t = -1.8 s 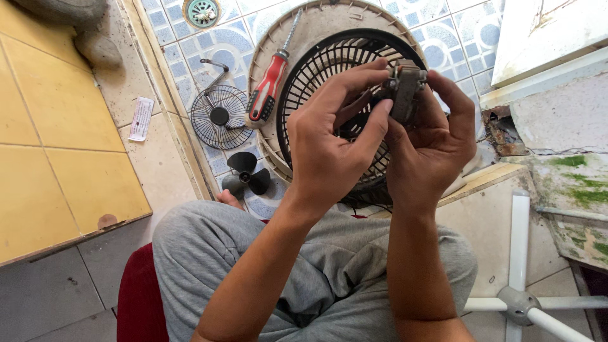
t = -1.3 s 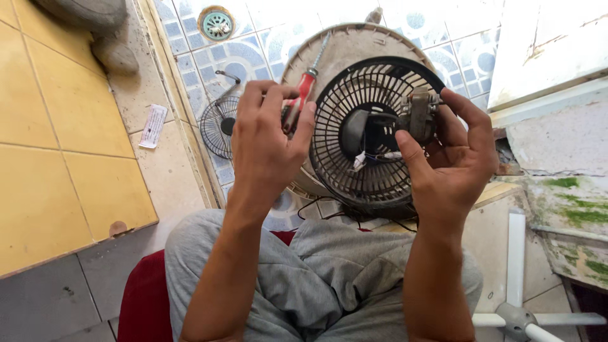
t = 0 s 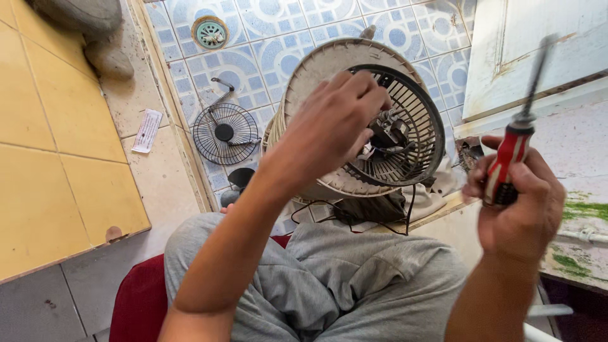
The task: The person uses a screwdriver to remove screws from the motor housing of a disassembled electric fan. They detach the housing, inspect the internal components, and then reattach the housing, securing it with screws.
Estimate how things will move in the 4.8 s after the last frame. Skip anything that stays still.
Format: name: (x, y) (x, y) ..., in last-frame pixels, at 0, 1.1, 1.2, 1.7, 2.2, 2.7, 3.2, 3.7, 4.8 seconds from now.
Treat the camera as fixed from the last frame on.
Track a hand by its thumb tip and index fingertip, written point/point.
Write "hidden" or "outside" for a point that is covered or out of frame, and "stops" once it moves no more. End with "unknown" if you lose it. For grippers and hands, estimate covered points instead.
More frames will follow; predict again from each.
red flag-pattern screwdriver: (513, 144) (506, 129) (503, 126) (457, 137) (459, 159) (482, 139) (487, 133) (499, 129) (477, 105)
left hand: (374, 129)/(383, 102) (364, 110)/(365, 101) (366, 108)/(366, 97) (370, 108)/(373, 100) (395, 109)/(366, 80) (390, 109)/(367, 82) (390, 108)/(365, 78) (390, 107)/(370, 77) (386, 105)/(369, 80)
right hand: (517, 163)/(491, 150) (547, 146)/(535, 146) (543, 140)/(529, 140) (495, 139)/(495, 129) (498, 171)/(505, 159) (508, 155)/(553, 145) (517, 147)/(558, 134) (532, 141)/(531, 143) (526, 120)/(513, 108)

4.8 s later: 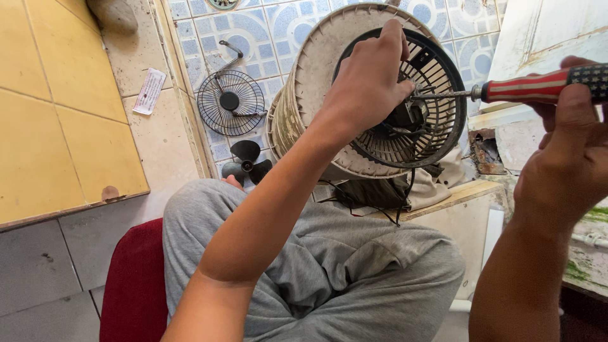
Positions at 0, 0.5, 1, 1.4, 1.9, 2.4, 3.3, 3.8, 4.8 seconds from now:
red flag-pattern screwdriver: (513, 90) (517, 99) (497, 143) (491, 153) (455, 179) (479, 154) (460, 93) (487, 121) (468, 177)
metal fan motor: (411, 106) (411, 105) (410, 102) (411, 104) (415, 97) (420, 101) (420, 104) (422, 108) (427, 105)
left hand: (412, 83)/(397, 52) (416, 84)/(400, 54) (404, 90)/(387, 84) (410, 92)/(389, 90) (405, 95)/(396, 92) (412, 95)/(401, 94) (406, 111)/(403, 111) (420, 111)/(402, 105) (420, 115)/(403, 107)
right hand: (568, 111)/(554, 96) (582, 119)/(583, 98) (537, 171)/(583, 161) (526, 180)/(554, 170) (452, 208)/(481, 185) (441, 169)/(463, 173) (412, 112)/(438, 119) (446, 135)/(464, 131) (465, 185)/(478, 165)

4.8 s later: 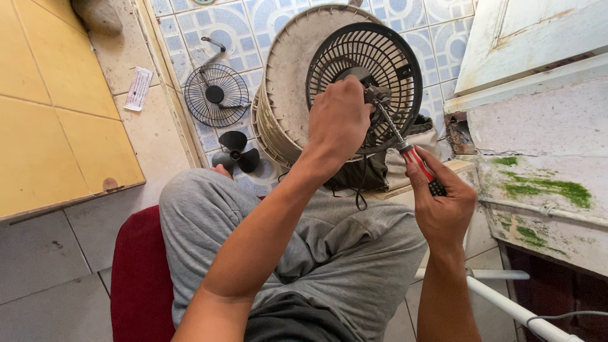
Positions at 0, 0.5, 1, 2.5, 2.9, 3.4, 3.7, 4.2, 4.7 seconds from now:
red flag-pattern screwdriver: (412, 159) (416, 156) (424, 150) (420, 161) (419, 161) (423, 161) (421, 163) (422, 162) (426, 162)
right hand: (409, 165)/(420, 148) (415, 162)/(422, 148) (426, 160)/(431, 147) (414, 169)/(432, 149) (422, 165)/(429, 161) (421, 169)/(440, 153) (419, 168)/(433, 161) (425, 169)/(436, 165) (429, 166)/(436, 164)

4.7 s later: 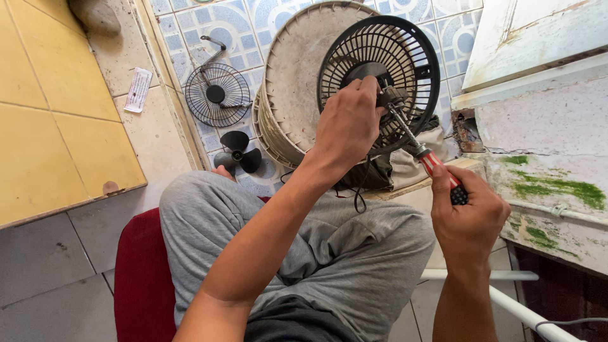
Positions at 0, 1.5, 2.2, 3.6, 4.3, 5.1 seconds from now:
right hand: (436, 168)/(443, 165) (423, 168)/(439, 168) (426, 170)/(449, 164) (428, 170)/(450, 154) (433, 172)/(457, 157) (426, 172)/(443, 150)

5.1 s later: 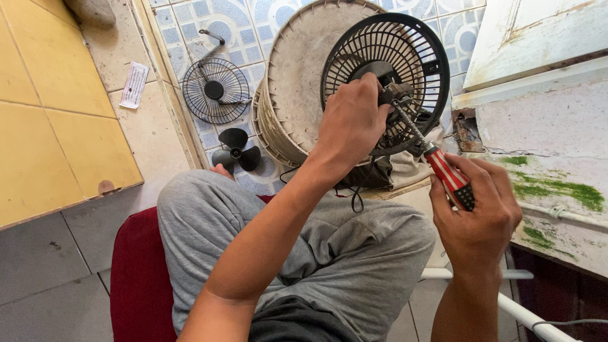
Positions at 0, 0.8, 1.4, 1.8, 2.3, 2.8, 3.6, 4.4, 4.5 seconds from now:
red flag-pattern screwdriver: (439, 162) (457, 145) (458, 126) (470, 131) (464, 130) (467, 127) (470, 124) (523, 144) (514, 158)
right hand: (432, 177)/(450, 156) (451, 153)/(508, 137) (493, 145)/(533, 132) (509, 157)/(548, 150) (492, 157)/(543, 138) (505, 151)/(559, 139) (494, 148)/(566, 132) (577, 150)/outside (558, 138)/(607, 121)

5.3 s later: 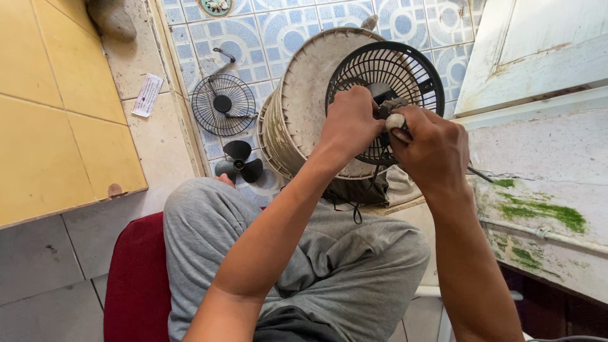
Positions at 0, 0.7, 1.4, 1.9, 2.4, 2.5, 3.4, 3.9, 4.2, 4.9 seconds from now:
red flag-pattern screwdriver: (418, 136) (461, 151) (440, 141) (443, 130) (400, 110) (400, 111) (401, 122) (434, 135) (444, 142) (468, 168)
metal fan motor: (391, 108) (391, 114) (383, 113) (376, 110) (376, 108) (375, 109) (373, 114) (381, 113) stops
black plastic rear fan grille: (385, 103) (384, 103) (375, 105) (369, 101) (371, 98) (371, 99) (378, 101) stops
left hand: (382, 123)/(372, 114) (383, 124)/(370, 116) (374, 122)/(364, 110) (368, 122)/(355, 107) (366, 97)/(356, 103) (363, 94)/(354, 104) (352, 83)/(350, 78) (315, 131)/(310, 122) (312, 134)/(307, 129) (286, 128)/(301, 117)
right hand: (389, 126)/(398, 113) (437, 128)/(441, 126) (425, 118)/(422, 124) (419, 119)/(428, 109) (376, 115)/(383, 91) (377, 117)/(384, 93) (380, 123)/(386, 101) (404, 125)/(418, 109) (415, 130)/(427, 115) (440, 149)/(450, 137)

